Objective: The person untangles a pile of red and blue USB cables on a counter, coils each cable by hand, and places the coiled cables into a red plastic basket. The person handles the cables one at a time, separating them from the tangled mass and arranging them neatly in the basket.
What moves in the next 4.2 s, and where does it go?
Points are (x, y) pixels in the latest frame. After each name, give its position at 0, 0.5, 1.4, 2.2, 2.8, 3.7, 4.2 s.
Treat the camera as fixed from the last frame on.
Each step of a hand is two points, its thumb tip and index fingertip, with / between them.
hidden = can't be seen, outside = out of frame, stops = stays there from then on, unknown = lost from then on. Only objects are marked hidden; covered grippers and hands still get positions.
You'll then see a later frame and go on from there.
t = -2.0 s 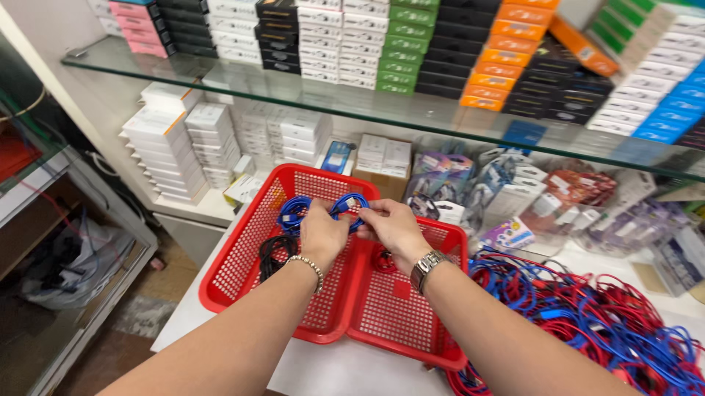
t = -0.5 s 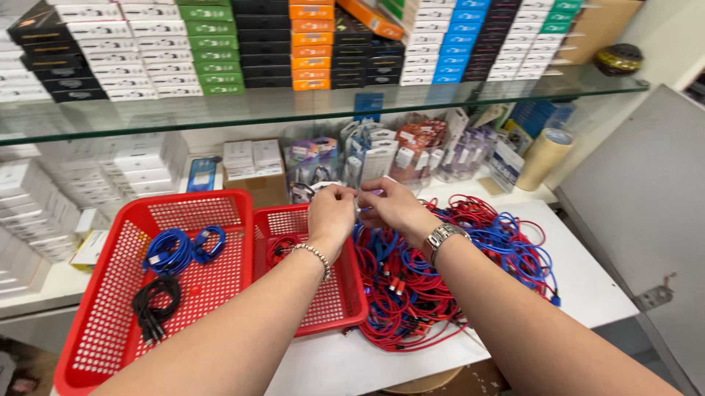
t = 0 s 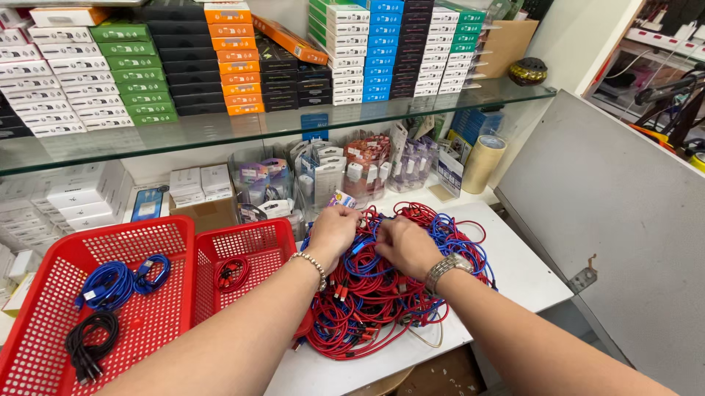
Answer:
red multi-head USB cable: hidden (410, 168) (405, 216) (393, 192) (424, 186) (348, 230) (295, 191)
left hand: (356, 214)/(360, 218) (373, 249)/(361, 236) (395, 193)/(392, 190) (389, 174)/(392, 164) (425, 189)/(412, 177) (344, 167)/(355, 178) (279, 152)/(299, 165)
right hand: (376, 248)/(385, 241) (444, 102)/(444, 111) (424, 226)/(407, 232) (394, 216)/(405, 195) (434, 166)/(431, 173) (360, 199)/(349, 205) (345, 204)/(351, 213)

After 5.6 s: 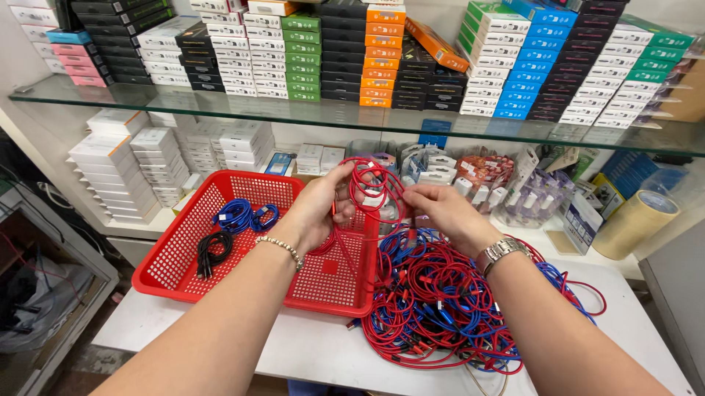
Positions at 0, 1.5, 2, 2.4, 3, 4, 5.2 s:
red multi-head USB cable: (369, 196) (337, 213) (342, 206) (347, 220) (326, 205) (337, 207) (379, 203)
left hand: (348, 164)/(364, 181) (332, 188)/(332, 204) (319, 193)/(326, 202) (347, 192)/(349, 208) (297, 186)/(307, 194) (324, 177)/(341, 191) (365, 181)/(378, 192)
right hand: (402, 195)/(395, 197) (356, 196)/(355, 206) (385, 178)/(376, 187) (369, 171)/(369, 181) (363, 184)/(355, 191) (363, 184)/(368, 178) (414, 189)/(399, 191)

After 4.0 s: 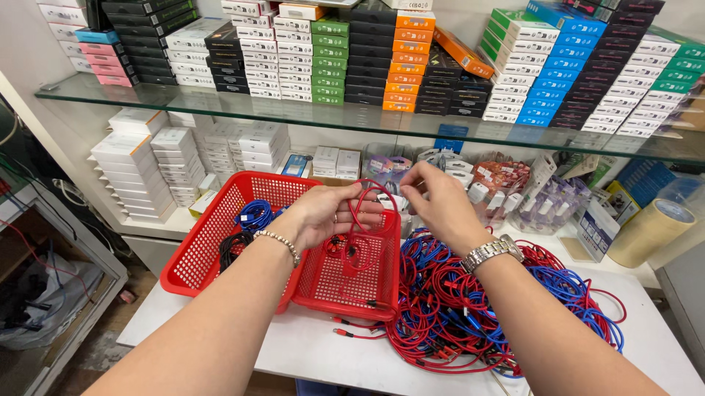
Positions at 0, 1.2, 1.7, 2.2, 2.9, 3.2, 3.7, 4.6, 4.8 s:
red multi-head USB cable: (369, 211) (409, 208) (438, 220) (453, 226) (511, 229) (472, 236) (490, 237) (462, 225) (466, 202)
left hand: (356, 182)/(372, 196) (395, 186)/(407, 198) (414, 259)/(407, 255) (470, 217)/(459, 247) (453, 225)/(451, 242) (467, 237)/(469, 245) (441, 241)/(439, 247) (460, 220)/(467, 239) (452, 208)/(462, 229)
right hand: (397, 189)/(402, 184) (445, 195)/(429, 196) (505, 165)/(480, 169) (494, 228)/(479, 218) (607, 228)/(619, 220) (490, 245)/(485, 232) (585, 225)/(583, 222) (480, 225)/(469, 223) (519, 189)/(506, 194)

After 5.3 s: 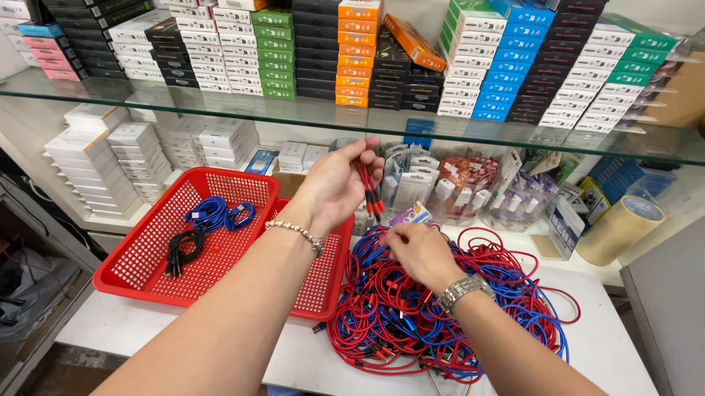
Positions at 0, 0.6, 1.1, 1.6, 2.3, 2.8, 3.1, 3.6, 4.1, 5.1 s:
red multi-head USB cable: (369, 192) (375, 227) (354, 198) (376, 242) (343, 258) (330, 218) (315, 193) (318, 201) (370, 224) (362, 224)
left hand: (362, 139)/(376, 140) (370, 222)/(369, 247) (357, 154)/(369, 164) (373, 252)/(361, 259) (363, 228)/(357, 241) (306, 191)/(307, 195) (272, 179)/(282, 171) (318, 193)/(321, 203) (334, 220)/(324, 237) (353, 221)/(348, 240)
right hand: (388, 235)/(386, 242) (408, 207)/(407, 212) (366, 248)/(356, 253) (400, 230)/(407, 218) (389, 208)/(379, 198) (420, 230)/(433, 233) (411, 210)/(409, 206) (370, 253)/(362, 252) (398, 228)/(385, 232) (393, 219)/(385, 225)

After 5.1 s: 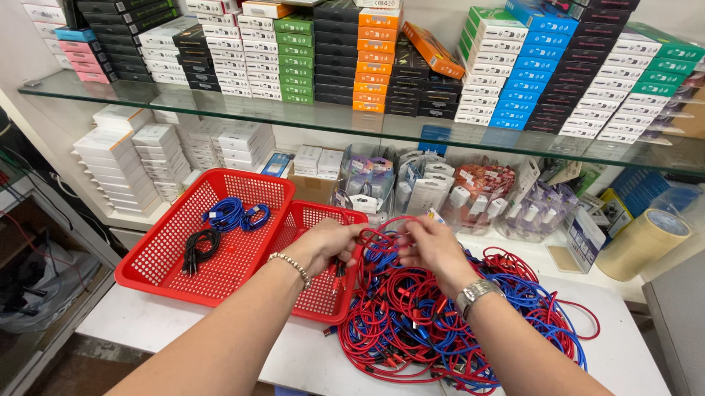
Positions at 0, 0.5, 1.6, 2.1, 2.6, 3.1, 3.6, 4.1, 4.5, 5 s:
red multi-head USB cable: (377, 229) (382, 215) (373, 210) (357, 222) (388, 235) (347, 211) (376, 248) (351, 186) (332, 208) (373, 219)
left hand: (368, 225)/(362, 244) (313, 216)/(319, 227) (323, 200)/(325, 213) (374, 210)/(367, 229) (394, 195)/(391, 213) (341, 170)/(355, 174) (383, 239)/(389, 263) (337, 147)/(355, 155) (353, 216)/(340, 223) (369, 182)/(364, 200)
right hand: (408, 224)/(399, 230) (519, 200)/(515, 202) (481, 204)/(482, 219) (384, 235)/(378, 239) (419, 227)/(422, 228) (379, 267)/(384, 278) (424, 212)/(424, 214) (389, 241)/(391, 245) (376, 245)/(368, 243) (405, 209)/(400, 212)

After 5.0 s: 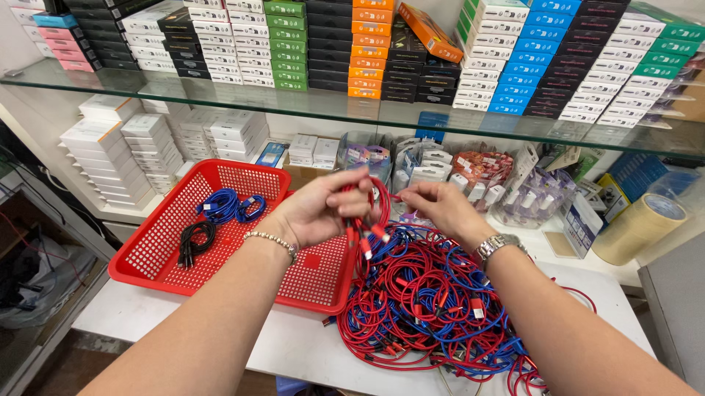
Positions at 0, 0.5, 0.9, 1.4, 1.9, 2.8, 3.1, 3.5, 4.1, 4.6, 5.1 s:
red multi-head USB cable: (369, 209) (362, 188) (374, 227) (414, 214) (406, 216) (362, 213) (322, 214) (304, 222) stops
left hand: (364, 170)/(359, 190) (366, 178)/(368, 195) (395, 195)/(398, 218) (420, 194)/(421, 205) (406, 201)/(408, 207) (363, 204)/(356, 195) (300, 212)/(297, 214) (306, 239)/(300, 237) (350, 212)/(346, 209) (436, 217)/(431, 222) (499, 267)/(495, 239)
right hand: (401, 198)/(397, 201) (375, 210)/(366, 204) (396, 212)/(388, 190) (425, 200)/(411, 200) (422, 202)/(400, 207) (375, 215)/(369, 214) (337, 212)/(341, 208) (313, 223)/(319, 217) (344, 203)/(342, 206) (457, 272)/(467, 274) (531, 190)/(523, 198)

